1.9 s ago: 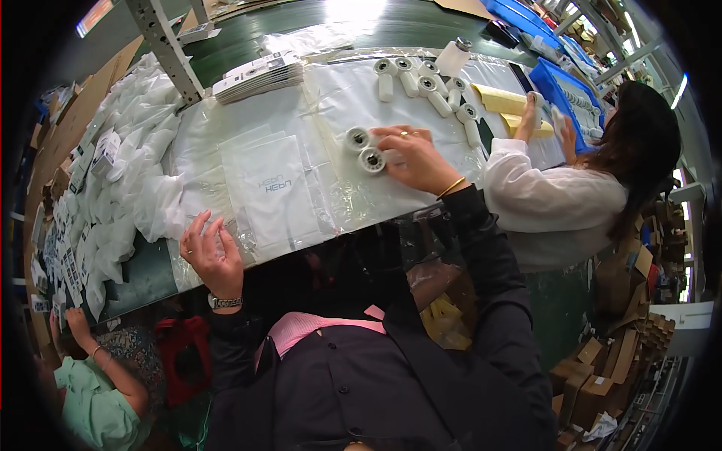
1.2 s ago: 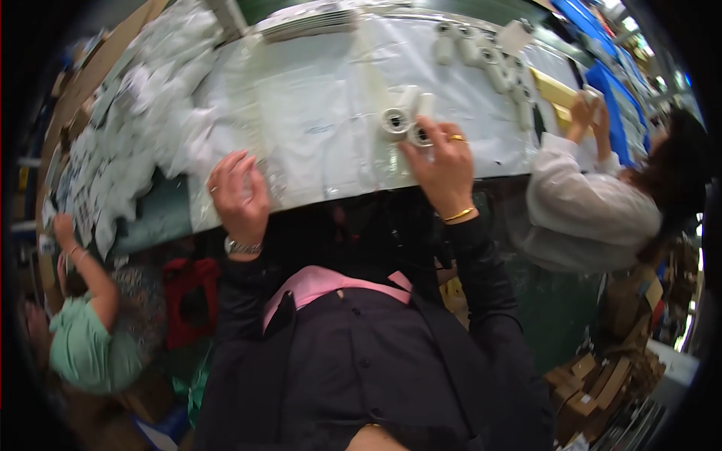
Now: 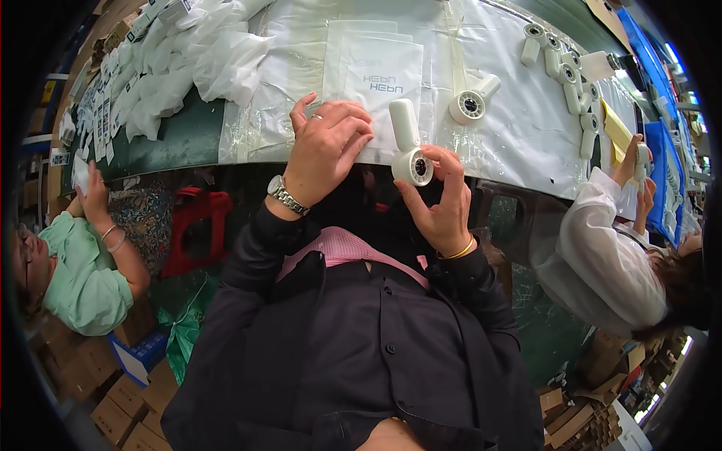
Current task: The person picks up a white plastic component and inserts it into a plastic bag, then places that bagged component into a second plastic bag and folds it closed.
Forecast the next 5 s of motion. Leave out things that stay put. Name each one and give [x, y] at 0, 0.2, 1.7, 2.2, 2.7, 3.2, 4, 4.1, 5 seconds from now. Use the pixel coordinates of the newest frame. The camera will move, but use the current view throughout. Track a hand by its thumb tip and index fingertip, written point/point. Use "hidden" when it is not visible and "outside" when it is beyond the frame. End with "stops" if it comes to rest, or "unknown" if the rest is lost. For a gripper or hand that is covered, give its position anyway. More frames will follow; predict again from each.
white handheld mini fan: [410, 147] [410, 146] [384, 129] [379, 124] [384, 77] [382, 84] [375, 95] stops
frosted plastic bag with logo: [384, 99] [383, 99] [368, 90] [368, 92] [385, 95] [386, 104] [375, 117] [374, 117] [370, 111]
left hand: [368, 138]/[365, 133] [369, 140]/[364, 136] [377, 135]/[376, 132] [381, 160]/[380, 124] [358, 110]/[349, 77] [350, 155]/[338, 159] [352, 163]/[352, 177] [352, 159]/[353, 175] [352, 160]/[356, 184]
right hand: [401, 180]/[427, 148] [400, 179]/[427, 149] [379, 164]/[402, 124] [408, 147]/[422, 138] [404, 156]/[413, 157] [425, 163]/[432, 166] [394, 175]/[397, 170] [375, 177]/[379, 170] [358, 178]/[362, 172]

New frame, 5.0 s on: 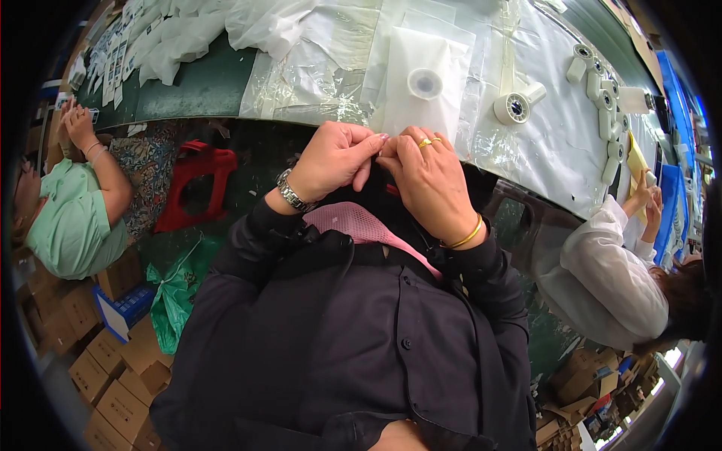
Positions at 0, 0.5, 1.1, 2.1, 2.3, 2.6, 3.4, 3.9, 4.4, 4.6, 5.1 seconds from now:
white handheld mini fan: [424, 79] [417, 83] [415, 84] [417, 81] [415, 80] [419, 81] [218, 68] [207, 74] [215, 73] stops
white handheld mini fan: [519, 104] [519, 104] [519, 104] [519, 104] [519, 104] [519, 104] [519, 104] [519, 104] [522, 102] [520, 106] [441, 128]
frosted plastic bag with logo: [422, 90] [408, 109] [407, 109] [417, 85] [416, 84] [420, 84] [217, 68] [208, 73] [215, 75] stops
left hand: [386, 137]/[385, 162] [359, 131]/[359, 153] [355, 133]/[380, 120] [386, 83]/[372, 94] [384, 85]/[371, 94] [402, 89]/[387, 65] [240, 73]/[203, 79] [227, 70]/[195, 75] [393, 124]/[395, 109] [400, 127]/[404, 113] [401, 123]/[399, 116]
right hand: [389, 156]/[395, 151] [497, 178]/[495, 174] [434, 160]/[421, 137] [437, 108]/[447, 133] [433, 109]/[444, 132] [444, 110]/[458, 102] [451, 112]/[459, 102] [483, 121]/[495, 116] [492, 108]/[522, 95] [493, 113]/[520, 97] [425, 162]/[447, 123]

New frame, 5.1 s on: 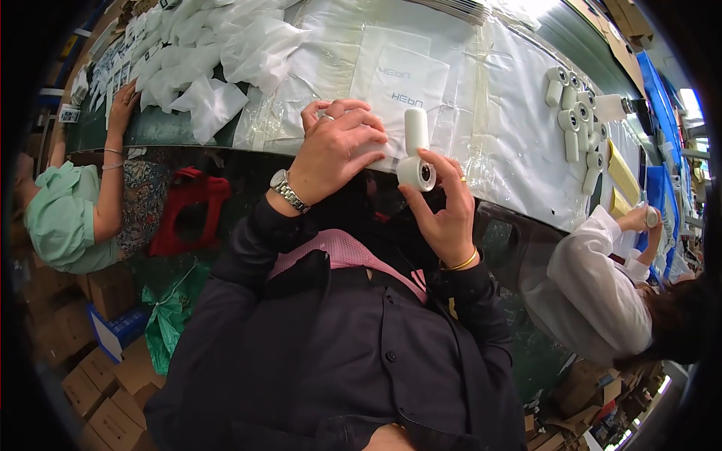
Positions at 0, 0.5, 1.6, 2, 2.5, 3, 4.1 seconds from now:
white handheld mini fan: [416, 154] [406, 164] [396, 181] [396, 163] [408, 147] [392, 137] [390, 101]
frosted plastic bag with logo: [406, 110] [403, 110] [404, 113] [402, 109] [398, 111] [387, 113] [420, 114]
left hand: [380, 152]/[378, 145] [378, 135]/[374, 133] [384, 137]/[381, 130] [389, 145]/[387, 139] [381, 148]/[371, 139] [378, 166]/[381, 175] [344, 142]/[340, 101]
right hand: [403, 187]/[421, 150] [402, 199]/[413, 163] [391, 214]/[398, 178] [385, 189]/[409, 152] [395, 173]/[424, 137] [410, 172]/[432, 148] [391, 154]/[411, 138]

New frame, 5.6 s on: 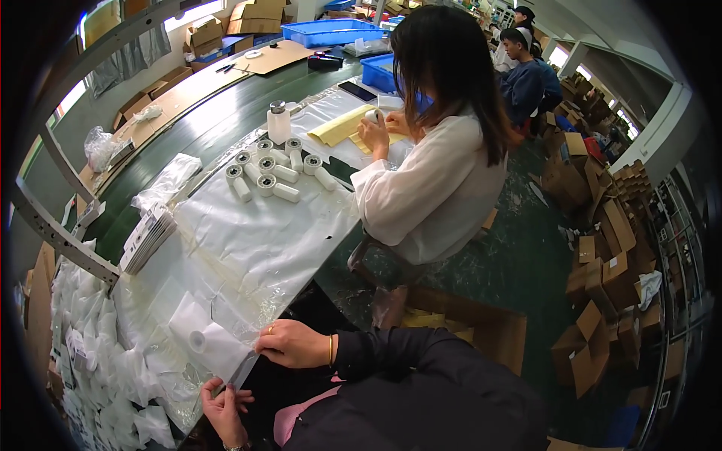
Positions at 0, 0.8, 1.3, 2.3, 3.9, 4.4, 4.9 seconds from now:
frosted plastic bag with logo: [210, 341] [211, 340] [216, 339] [210, 337] [212, 353] [218, 348] [219, 352]
left hand: [226, 383]/[219, 379] [230, 388]/[222, 381] [220, 382]/[235, 382] [225, 377]/[240, 383] [215, 401]/[220, 405] [217, 398]/[194, 381] [222, 390]/[215, 375]
right hand: [264, 353]/[260, 351] [256, 360]/[252, 359] [255, 354]/[247, 355] [235, 385]/[232, 378] [252, 341]/[257, 336] [266, 333]/[252, 328] [252, 355]/[234, 360]

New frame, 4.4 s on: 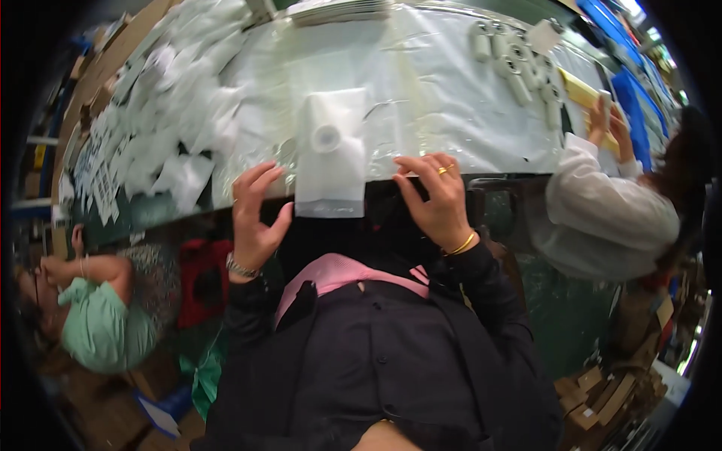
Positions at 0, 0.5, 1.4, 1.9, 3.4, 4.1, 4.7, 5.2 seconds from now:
white handheld mini fan: [326, 131] [322, 136] [321, 139] [321, 140] [195, 167] [166, 161] hidden hidden
frosted plastic bag with logo: [332, 153] [327, 158] [328, 139] [328, 139] [193, 162] [164, 159] hidden hidden
left hand: [280, 200]/[274, 167] [293, 196]/[305, 178] [297, 145]/[290, 157] [296, 144]/[287, 158] [204, 160]/[173, 162] [190, 159]/[167, 142] [293, 149]/[285, 160] [294, 149]/[290, 157]
right hand: [398, 180]/[396, 165] [363, 188]/[343, 178] [350, 144]/[365, 159] [349, 146]/[367, 161] [368, 141]/[368, 136] [373, 143]/[373, 140] [431, 106]/[432, 101] [483, 100]/[499, 90]

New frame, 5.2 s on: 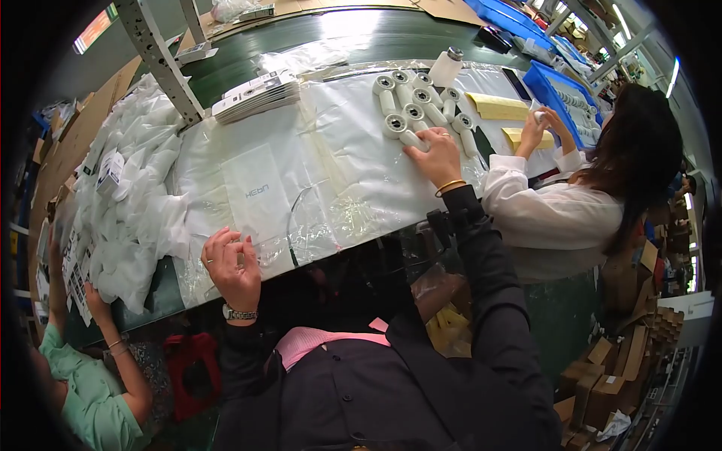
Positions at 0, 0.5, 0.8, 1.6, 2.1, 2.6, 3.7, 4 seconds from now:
white handheld mini fan: [404, 132] [376, 177] [375, 178] [299, 225] [280, 230] [280, 232] [260, 237] [258, 228]
white handheld mini fan: [420, 123] [373, 150] stops
left hand: [246, 240]/[244, 248] [250, 241]/[247, 246] [261, 239]/[255, 229] [263, 243]/[260, 232] [265, 232]/[261, 231] [265, 235]/[261, 234] [256, 222]/[254, 222] [263, 225]/[260, 225]
right hand: [405, 150]/[418, 135] [386, 176]/[386, 159] [356, 190]/[373, 166] [313, 243]/[312, 213] [296, 254]/[299, 221] [296, 255]/[300, 225] [272, 259]/[276, 227] [267, 246]/[272, 210]

